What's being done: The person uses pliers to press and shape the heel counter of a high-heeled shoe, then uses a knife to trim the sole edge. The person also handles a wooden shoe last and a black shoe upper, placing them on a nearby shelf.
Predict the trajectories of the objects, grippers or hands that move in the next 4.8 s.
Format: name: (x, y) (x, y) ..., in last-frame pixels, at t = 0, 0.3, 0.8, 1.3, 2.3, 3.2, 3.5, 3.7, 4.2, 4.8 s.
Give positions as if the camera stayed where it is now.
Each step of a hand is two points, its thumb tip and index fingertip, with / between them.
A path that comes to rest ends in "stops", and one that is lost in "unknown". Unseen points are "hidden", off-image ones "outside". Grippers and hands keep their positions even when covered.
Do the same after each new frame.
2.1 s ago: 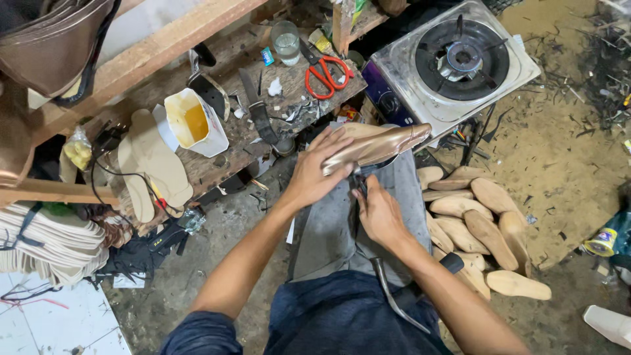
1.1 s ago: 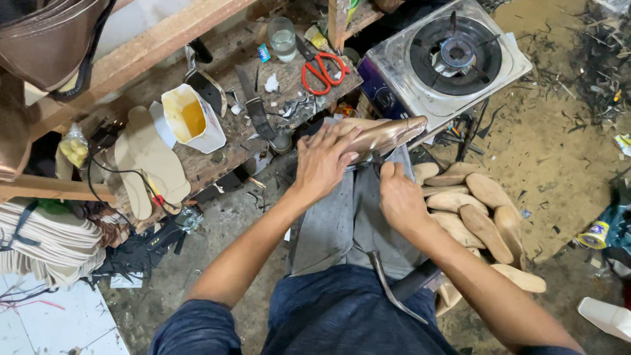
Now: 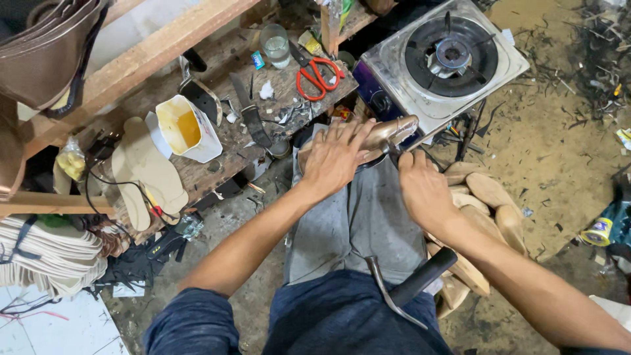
bronze shoe on a wooden last: (369, 140) (370, 140) (375, 141) (365, 145) (376, 157) (377, 152) (374, 153) (374, 152) (376, 146) (367, 143)
black metal pliers: (394, 157) (397, 155) (402, 161) (398, 189) (375, 264) stops
cobbler's hammer with black handle: (411, 286) (411, 286) (411, 286) (411, 286) (482, 201) (423, 165) (439, 162) (416, 174) (408, 173) (380, 166)
left hand: (365, 155)/(369, 118) (375, 152)/(377, 118) (375, 156)/(383, 122) (387, 149)/(388, 126) (366, 176)/(382, 142) (370, 165)/(384, 141) (368, 165)/(381, 144) (369, 165)/(380, 142) (350, 153)/(338, 119) (334, 149)/(329, 130)
right hand: (409, 177)/(408, 168) (412, 177)/(413, 168) (411, 179)/(411, 167) (409, 197)/(409, 193) (470, 227)/(473, 216) (411, 180)/(417, 179) (425, 179)/(426, 187) (415, 180)/(418, 184) (396, 180)/(400, 174) (374, 181)/(377, 176)

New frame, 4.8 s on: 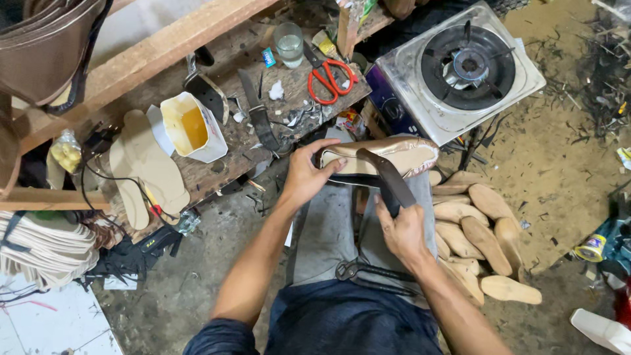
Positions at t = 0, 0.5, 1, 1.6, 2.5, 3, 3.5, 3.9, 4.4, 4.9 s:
bronze shoe on a wooden last: (379, 161) (376, 162) (369, 169) (360, 164) (364, 163) (362, 156) (363, 158) (362, 160) (370, 154) (378, 161)
black metal pliers: (373, 274) (373, 274) (373, 274) (352, 274) (371, 197) (367, 185) (387, 194) (398, 177) (401, 171) (396, 209)
cobbler's hammer with black handle: (389, 185) (419, 212) (408, 277) (405, 302) stops
left hand: (343, 163)/(339, 142) (342, 164)/(338, 144) (340, 182)/(334, 152) (381, 166)/(395, 142) (349, 184)/(360, 164) (350, 171)/(361, 146) (369, 165)/(377, 140) (371, 168)/(381, 141) (398, 149)/(405, 130) (400, 167)/(409, 137)
right hand: (382, 201)/(386, 196) (381, 205)/(385, 195) (414, 277)/(413, 259) (354, 284)/(358, 270) (369, 212)/(374, 209) (365, 191)/(376, 192) (377, 204)/(377, 200) (399, 194)/(405, 190) (406, 188)/(412, 179) (391, 216)/(392, 217)

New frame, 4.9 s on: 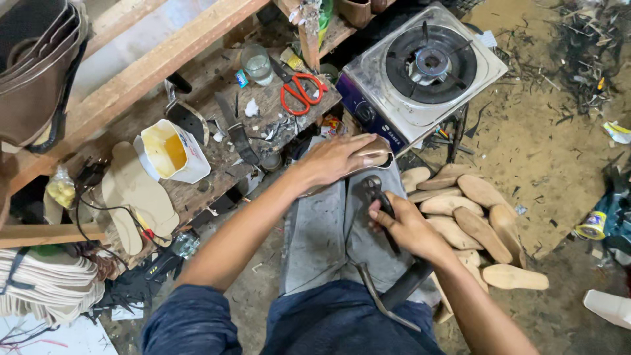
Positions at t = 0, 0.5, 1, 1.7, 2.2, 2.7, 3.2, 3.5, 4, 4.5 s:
black metal pliers: (382, 205) (351, 209) (340, 204) (335, 201) (340, 198) (341, 196) (343, 193) (342, 197) (341, 211) (330, 288)
left hand: (372, 162)/(377, 133) (322, 201)/(330, 165) (319, 197)/(324, 162) (314, 195)/(322, 159) (316, 186)/(322, 161) (320, 185)/(327, 155) (324, 183)/(330, 153) (328, 178)/(330, 151) (332, 173)/(334, 146) (337, 176)/(331, 143)
right hand: (371, 212)/(373, 212) (340, 223)/(343, 222) (333, 216)/(341, 210) (348, 216)/(347, 208) (356, 216)/(353, 208) (358, 214)/(356, 206) (361, 212)/(358, 204) (358, 210)/(355, 202) (340, 228)/(344, 223) (393, 290)/(381, 257)

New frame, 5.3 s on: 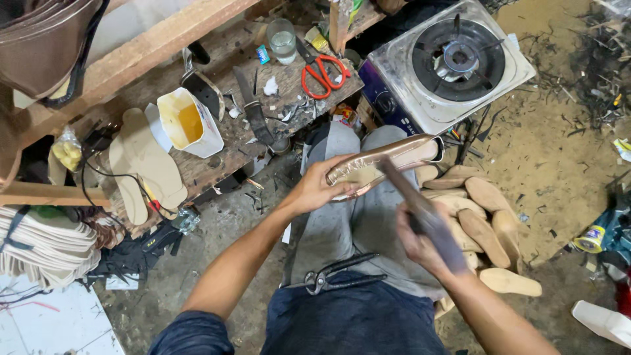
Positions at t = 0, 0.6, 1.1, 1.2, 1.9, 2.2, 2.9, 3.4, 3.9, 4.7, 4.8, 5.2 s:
bronze shoe on a wooden last: (385, 163) (382, 161) (381, 162) (380, 162) (380, 160) (379, 164) (379, 160) (377, 169) (404, 190) (379, 215) (376, 217) (367, 220)
cobbler's hammer with black handle: (422, 217) (384, 213) (415, 208) (401, 191) (386, 202) (424, 180) (379, 198) (397, 282) (411, 280) stops
left hand: (352, 187)/(357, 157) (349, 189)/(355, 159) (350, 187)/(355, 157) (351, 187)/(355, 159) (349, 188)/(354, 159) (348, 188)/(353, 160) (349, 188)/(355, 161) (345, 198)/(349, 161) (393, 204)/(388, 158) (388, 219)/(376, 177) (385, 220)/(373, 178) (382, 218)/(364, 172)
right hand: (424, 212)/(417, 199) (371, 219)/(379, 208) (392, 208)/(396, 209) (391, 206)/(400, 206) (384, 215)/(391, 209) (410, 193)/(417, 184) (377, 214)/(388, 197) (400, 276)/(405, 261) (415, 181)/(438, 153) (391, 183)/(391, 163) (389, 185)/(388, 165) (385, 196)/(374, 169)

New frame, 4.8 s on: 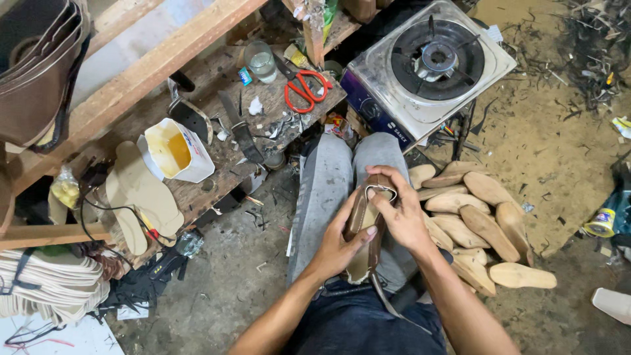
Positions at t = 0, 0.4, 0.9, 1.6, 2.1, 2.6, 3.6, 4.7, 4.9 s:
bronze shoe on a wooden last: (367, 227) (358, 231) (351, 220) (373, 194) (476, 49) (472, 17) (471, 36) (358, 190) (339, 171)
left hand: (375, 229)/(360, 188) (371, 227)/(351, 183) (350, 205)/(339, 174) (345, 153)/(353, 163) (345, 189)/(345, 167) (339, 185)/(341, 166) (340, 184)/(342, 166) (355, 160)/(341, 127) (347, 161)/(317, 110)
right hand: (376, 194)/(373, 174) (372, 205)/(359, 179) (384, 227)/(368, 186) (379, 240)/(397, 187) (472, 44)/(463, 59) (455, 47)/(484, 31) (464, 33)/(477, 45) (390, 197)/(353, 210) (363, 239)/(357, 243)

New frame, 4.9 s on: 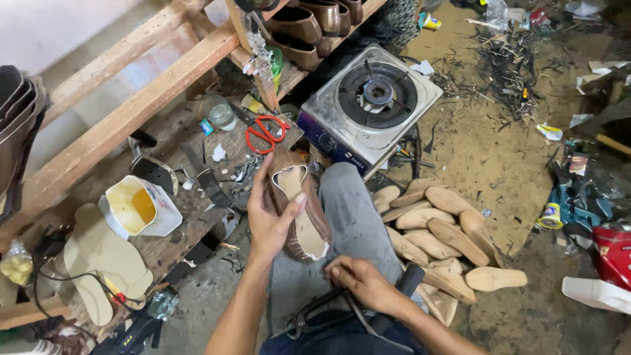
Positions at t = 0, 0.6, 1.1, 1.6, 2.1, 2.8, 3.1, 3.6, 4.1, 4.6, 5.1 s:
bronze shoe on a wooden last: (299, 207) (302, 236) (301, 228) (322, 241) (326, 250) (328, 239) (327, 240) (328, 239) (325, 233) (308, 213) (304, 208)
black metal pliers: (321, 312) (325, 319) (369, 257) (385, 242) (356, 251) (353, 213) (346, 210) (354, 208) (378, 248) (352, 293) (340, 317)
left hand: (304, 198)/(272, 157) (311, 251)/(277, 205) (311, 223)/(286, 175) (325, 234)/(318, 189) (321, 195)/(333, 208) (324, 178)/(334, 193) (319, 177)/(329, 190) (322, 174)/(330, 185) (338, 226)/(310, 186) (326, 208)/(332, 170) (330, 214)/(328, 177)
right hand: (333, 268)/(329, 273) (334, 311)/(327, 300) (374, 270)/(367, 253) (372, 248)/(385, 246) (358, 266)/(348, 260) (362, 226)/(363, 214) (360, 224)/(362, 211) (368, 221)/(366, 213) (370, 257)/(372, 259) (353, 308)/(350, 299) (368, 181)/(359, 174)

